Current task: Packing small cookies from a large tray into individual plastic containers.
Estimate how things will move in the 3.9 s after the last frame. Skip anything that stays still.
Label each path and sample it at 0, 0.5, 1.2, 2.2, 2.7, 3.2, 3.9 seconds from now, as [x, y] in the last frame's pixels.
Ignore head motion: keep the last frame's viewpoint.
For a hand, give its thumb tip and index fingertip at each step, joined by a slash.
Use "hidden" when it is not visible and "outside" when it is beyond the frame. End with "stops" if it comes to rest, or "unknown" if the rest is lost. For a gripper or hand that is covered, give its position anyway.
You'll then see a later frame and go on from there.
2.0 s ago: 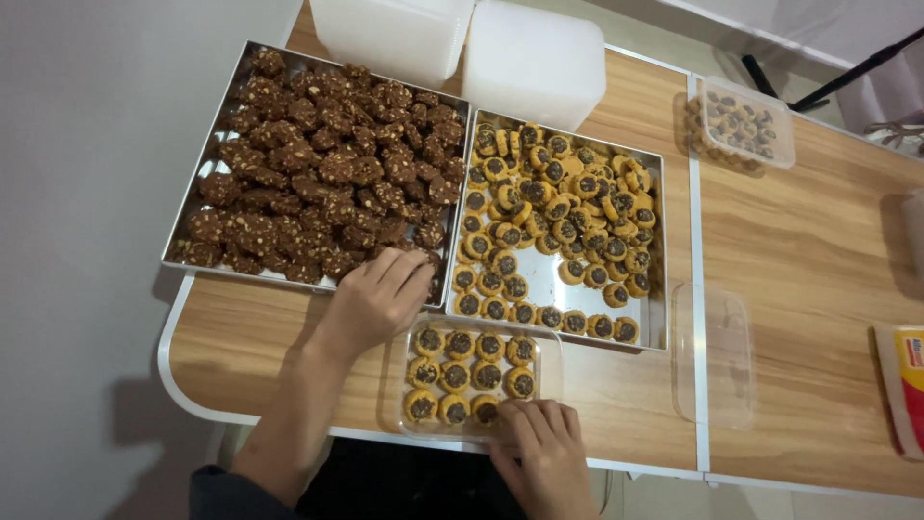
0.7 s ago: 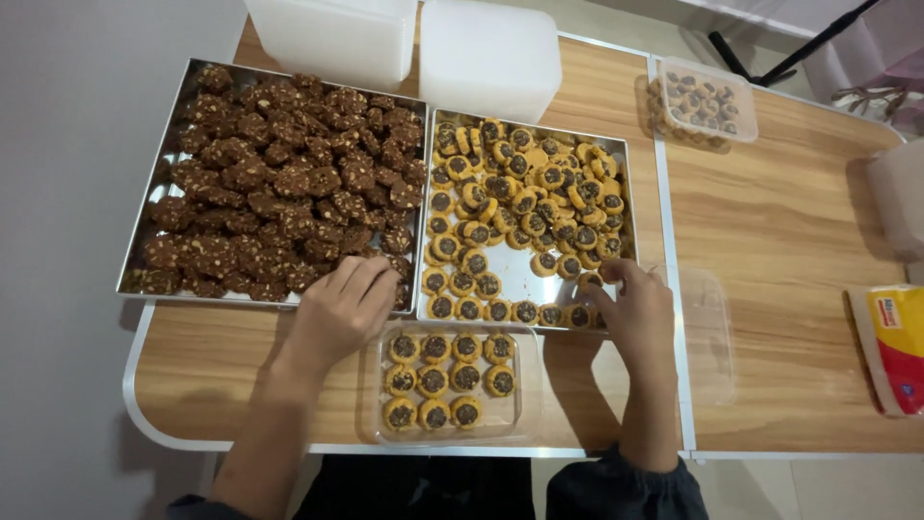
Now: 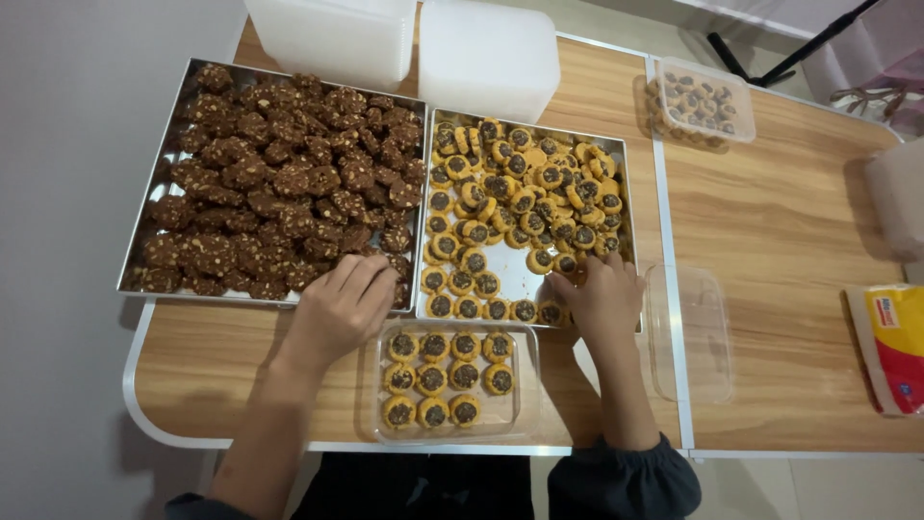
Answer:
round yellow cookie with chocolate center: [566, 264] [569, 265] [500, 411] stops
right hand: [545, 282]/[580, 277] [554, 278]/[581, 272] [515, 409]/[500, 389] [532, 414]/[517, 398] [534, 401]/[515, 389] [538, 398]/[514, 383] [521, 409]/[489, 375]

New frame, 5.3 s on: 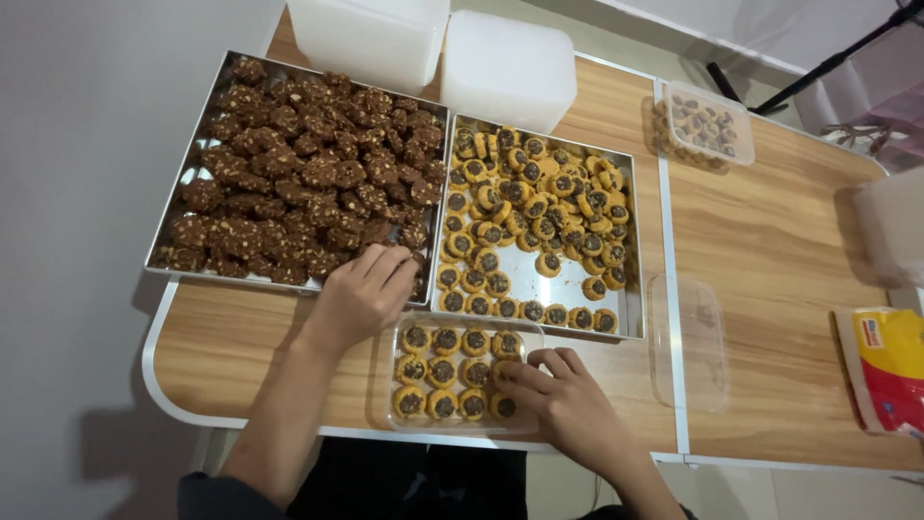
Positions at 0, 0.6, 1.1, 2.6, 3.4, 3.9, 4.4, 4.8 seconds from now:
round yellow cookie with chocolate center: hidden hidden hidden [616, 253] [514, 352] stops
left hand: [399, 264]/[411, 260] [399, 262]/[410, 260] [401, 261]/[410, 258] [406, 275]/[403, 270] [400, 346]/[409, 339] [403, 350]/[410, 342] [399, 346]/[405, 338] [397, 343]/[401, 337]
right hand: [525, 412]/[499, 382] [523, 424]/[501, 406] [582, 355]/[565, 325] [601, 258]/[621, 253] [510, 374]/[525, 343] [500, 362]/[519, 352] [501, 362]/[525, 346] [500, 356]/[522, 341]

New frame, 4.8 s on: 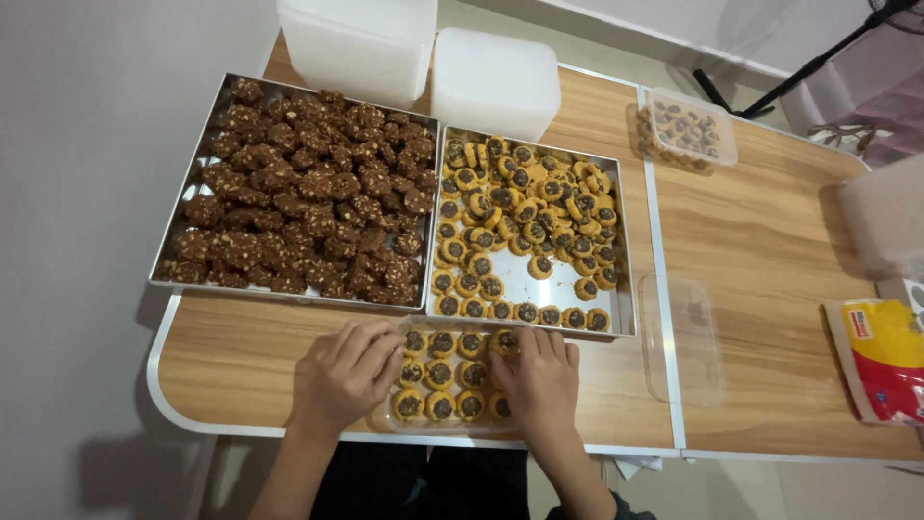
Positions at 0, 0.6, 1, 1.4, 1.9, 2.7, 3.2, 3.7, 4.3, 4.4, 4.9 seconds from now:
round yellow cookie with chocolate center: [605, 254] [605, 254] [605, 254] [605, 254] [604, 252] [575, 284] [478, 347] stops
right hand: [495, 354]/[515, 338] [494, 354]/[516, 334] [622, 300]/[638, 288] [619, 273]/[618, 254] [604, 263]/[610, 245] [568, 313]/[567, 288] [468, 359]/[480, 334] [461, 359]/[479, 331] [467, 356]/[483, 328] [467, 358]/[483, 330] [594, 364]/[607, 351]

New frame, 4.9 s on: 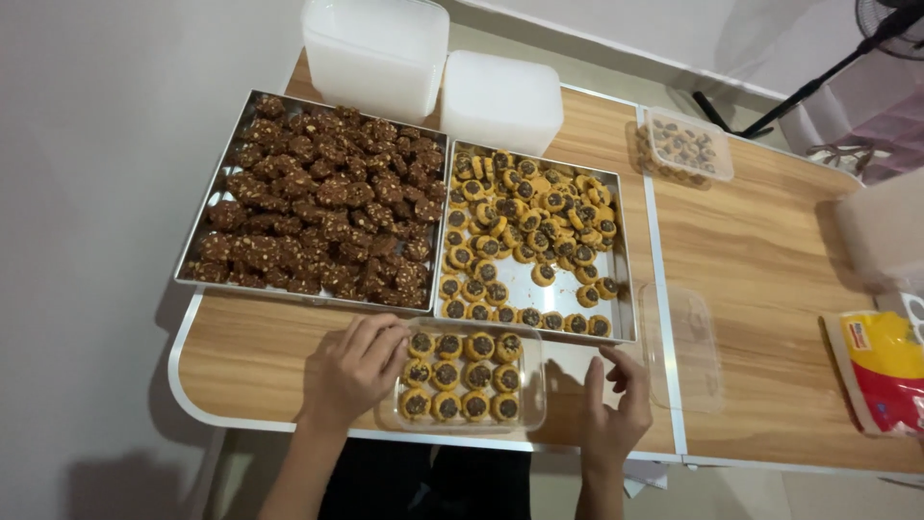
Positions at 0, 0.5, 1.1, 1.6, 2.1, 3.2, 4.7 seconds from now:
left hand: [398, 335]/[405, 324] [376, 326]/[377, 317] [403, 304]/[410, 291] [473, 168]/[473, 152] [481, 167]/[479, 141] [460, 365]/[439, 334] [458, 360]/[431, 332]
right hand: [595, 362]/[607, 350] [616, 383]/[621, 375] [600, 371]/[603, 362] [543, 215]/[549, 204] [557, 196]/[557, 188] [578, 344]/[576, 334] [571, 355]/[568, 345]

